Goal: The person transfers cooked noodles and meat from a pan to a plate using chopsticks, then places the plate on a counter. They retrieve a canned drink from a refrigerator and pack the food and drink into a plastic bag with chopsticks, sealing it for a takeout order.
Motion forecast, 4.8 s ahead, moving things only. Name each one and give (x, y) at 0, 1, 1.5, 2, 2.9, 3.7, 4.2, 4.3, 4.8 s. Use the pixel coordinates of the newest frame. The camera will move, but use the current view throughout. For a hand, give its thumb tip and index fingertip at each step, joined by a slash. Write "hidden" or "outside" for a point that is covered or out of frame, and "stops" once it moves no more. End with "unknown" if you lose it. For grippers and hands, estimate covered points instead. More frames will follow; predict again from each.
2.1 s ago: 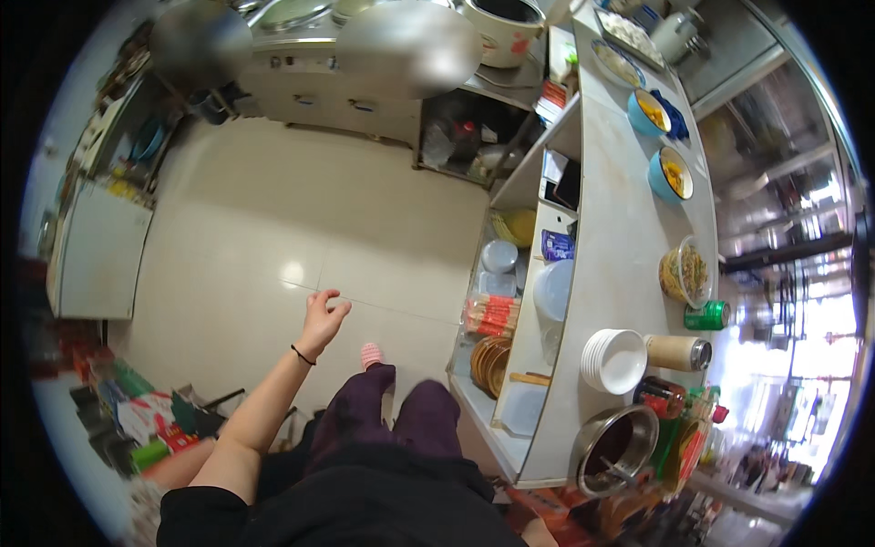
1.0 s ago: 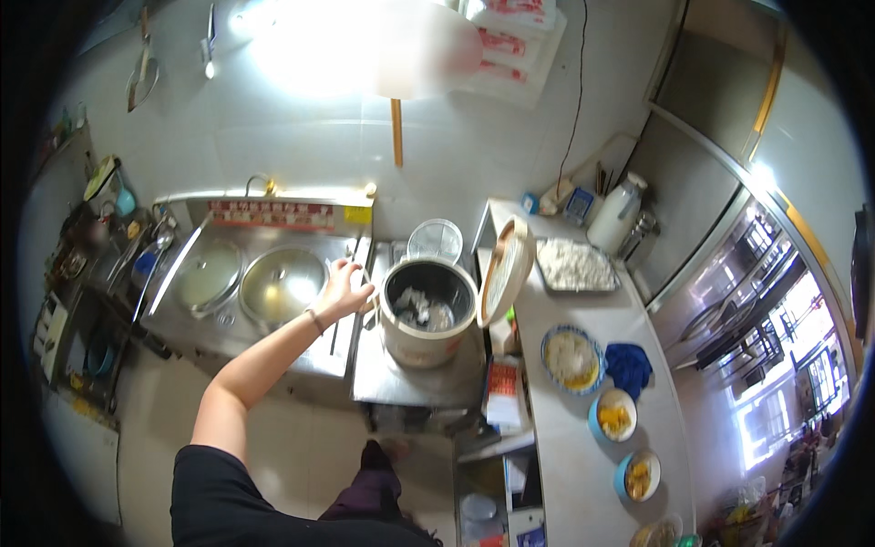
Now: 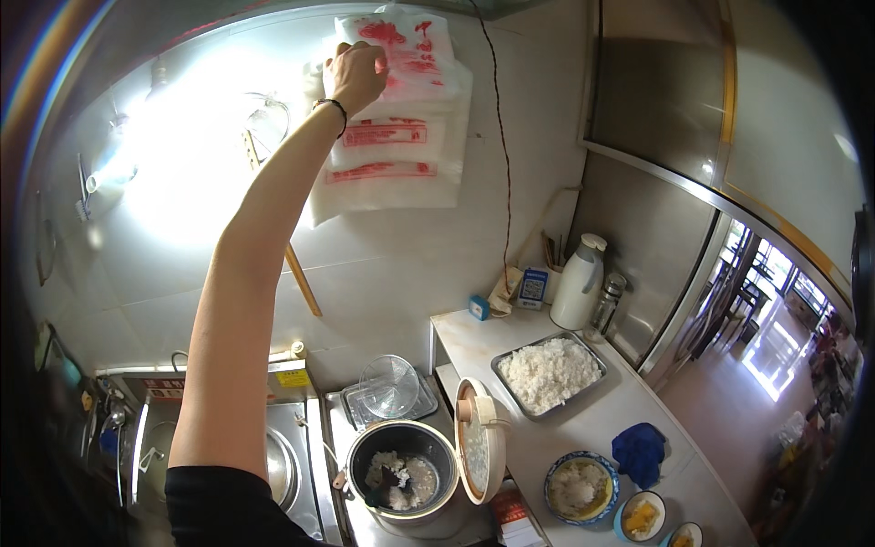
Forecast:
clear plastic bag with red print: (399, 49) (523, 322) (578, 501) (638, 496) hidden hidden hidden hidden outside
left hand: (382, 68)/(381, 65) (608, 395)/(587, 388) (611, 447)/(601, 439) (626, 502)/(664, 472) unknown
right hand: outside outside (577, 511)/(583, 498) (682, 508)/(665, 508) unknown

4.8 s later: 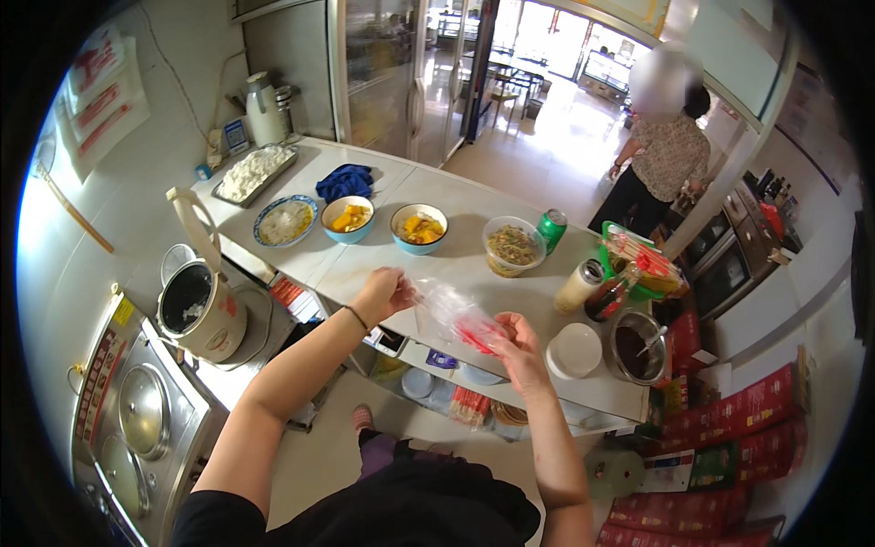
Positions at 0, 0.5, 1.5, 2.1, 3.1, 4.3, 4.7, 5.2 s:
clear plastic bag with red print: (458, 317) (449, 327) (456, 314) (457, 317) (456, 319) (455, 320) (447, 304) (483, 305)
clear takeout container of noodles: (513, 246) (513, 246) (513, 246) (513, 246) (493, 260) (467, 308) stops
green soda can: (551, 230) (551, 230) (551, 230) (551, 230) (551, 230) (502, 237) (469, 285) (482, 281)
left hand: (402, 264)/(406, 277) (443, 264)/(421, 276) (412, 285)/(422, 288) (426, 337)/(425, 292) (415, 309)/(424, 300) (410, 310)/(393, 286) (409, 270)/(404, 275) (455, 281)/(465, 275)
right hand: (496, 333)/(496, 322) (481, 318)/(516, 273) (511, 306)/(515, 316) (476, 324)/(482, 304) (530, 267)/(525, 276) (509, 255)/(523, 226) (473, 305)/(488, 270) (669, 249)/(671, 245)

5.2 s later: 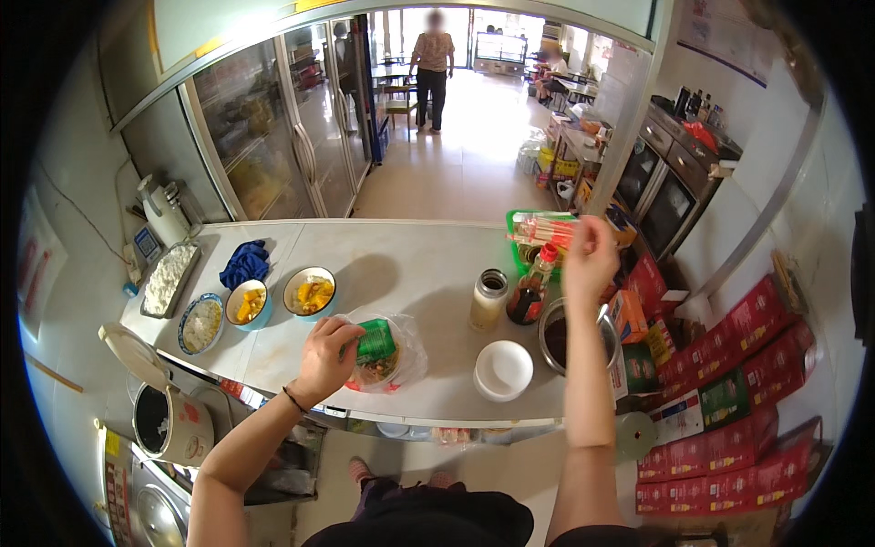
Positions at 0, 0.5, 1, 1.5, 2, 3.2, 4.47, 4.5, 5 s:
clear plastic bag with red print: (387, 358) (388, 354) (387, 348) (389, 355) (378, 359) (370, 338) (368, 343) (368, 339) (356, 341)
chopsticks in a red wrapper: (550, 230) (536, 237) (533, 183) (393, 304) hidden hidden hidden hidden hidden
left hand: (352, 344)/(359, 336) (357, 349)/(364, 338) (363, 348)/(363, 320) (369, 339)/(346, 294) (358, 335)/(352, 293) (385, 412)/(382, 406) (395, 356)/(396, 345) (393, 362)/(394, 351) (297, 426)/(295, 424)
right hand: (581, 228)/(581, 222) (525, 246)/(530, 241) (528, 156)/(528, 150) (421, 279)/(421, 272) (439, 303)/(442, 297) (394, 365)/(398, 331) (389, 384)/(398, 331) (391, 384)/(398, 332) (389, 367)/(384, 334)

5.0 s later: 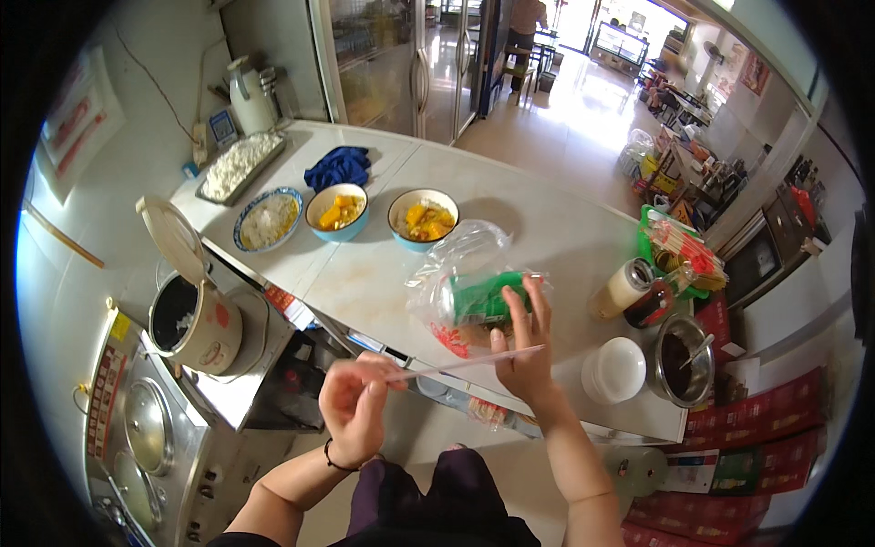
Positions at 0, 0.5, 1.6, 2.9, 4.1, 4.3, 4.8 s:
clear plastic bag with red print: (472, 290) (486, 289) (497, 304) (477, 307) (480, 292) (485, 289) (500, 296)
thin wrapped straw: (458, 364) (516, 274) hidden hidden hidden hidden hidden
left hand: (379, 384)/(377, 380) (483, 294)/(482, 285) (469, 279)/(478, 255) (447, 249)/(460, 224) (470, 247)/(480, 251) (479, 242)/(482, 239) (485, 243)/(489, 241)
right hand: (500, 331)/(511, 290) (485, 336)/(518, 301) (512, 270)/(494, 255) (531, 240)/(531, 228) (512, 273)/(503, 255) (501, 270)/(493, 261) (494, 224)/(503, 220)

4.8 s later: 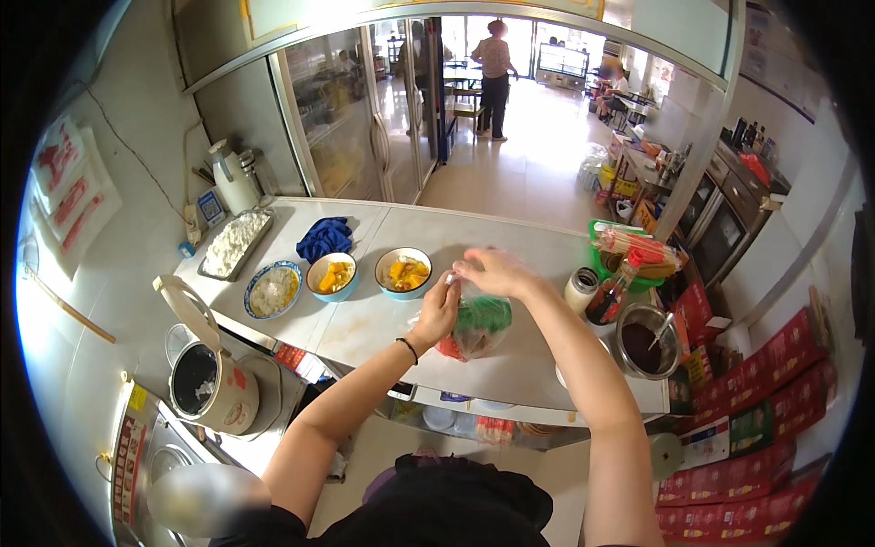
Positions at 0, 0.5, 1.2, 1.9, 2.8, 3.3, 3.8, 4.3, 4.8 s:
left hand: (457, 283)/(460, 281) (453, 278)/(459, 284) (453, 281)/(456, 275) (462, 339)/(464, 331) (472, 259)/(474, 270) (488, 274)/(490, 282) (473, 274)/(474, 278) (466, 280)/(469, 284) (510, 297)/(508, 295)
right hand: (460, 267)/(468, 262) (467, 303)/(471, 295) (466, 287)/(453, 279) (455, 290)/(452, 292) (485, 255)/(483, 267) (484, 269)/(485, 276) (505, 287)/(500, 286) (513, 291)/(512, 296) (518, 270)/(517, 277)

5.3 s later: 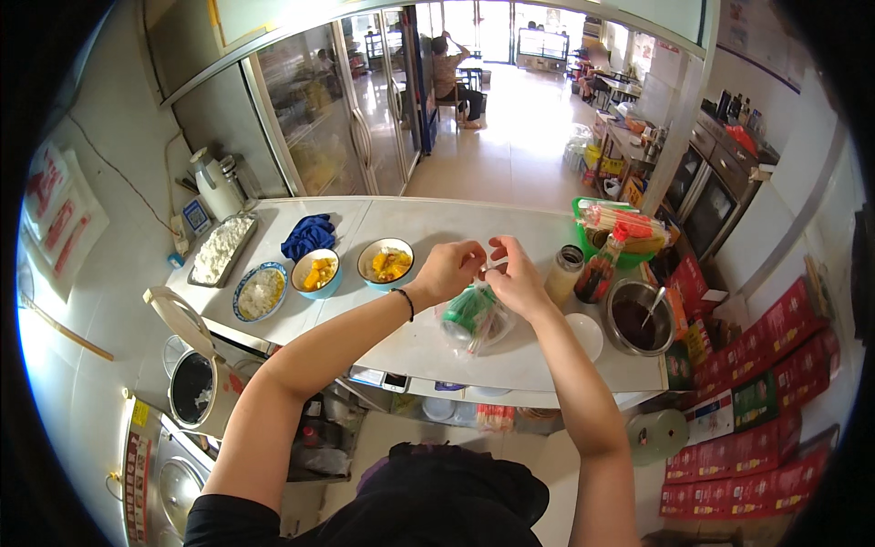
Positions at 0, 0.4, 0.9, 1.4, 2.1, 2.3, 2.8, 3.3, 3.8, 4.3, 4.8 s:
clear plastic bag with red print: (473, 317) (475, 315) (476, 316) (475, 313) (494, 302) (498, 301) (506, 300) (497, 302) stops
clear takeout container of noodles: (474, 328) (474, 328) (474, 328) (475, 321) (492, 313) stops
green soda can: (468, 312) (468, 312) (468, 312) (468, 313) (495, 297) stops
red and white paper cards: (289, 359) (289, 359) (289, 359) (289, 359) (289, 359) (289, 359) (289, 359) (301, 357) (297, 357) (277, 409) (294, 413)
left hand: (479, 262)/(480, 261) (474, 267)/(476, 269) (481, 271)/(471, 275) (495, 262)/(482, 275) (512, 256)/(507, 261) (514, 254)/(508, 258) (430, 312)/(401, 278) (314, 378)/(312, 379) (312, 372)/(314, 373) (269, 427)/(267, 422) (299, 428)/(297, 425)
right hand: (489, 267)/(493, 245) (485, 264)/(488, 233) (487, 260)/(478, 239) (538, 275)/(533, 271) (488, 291)/(511, 272) (493, 289)/(522, 257) (508, 297)/(525, 261) (321, 402)/(312, 387) (320, 352)/(326, 351) (296, 391)/(295, 387) (303, 417)/(297, 409)

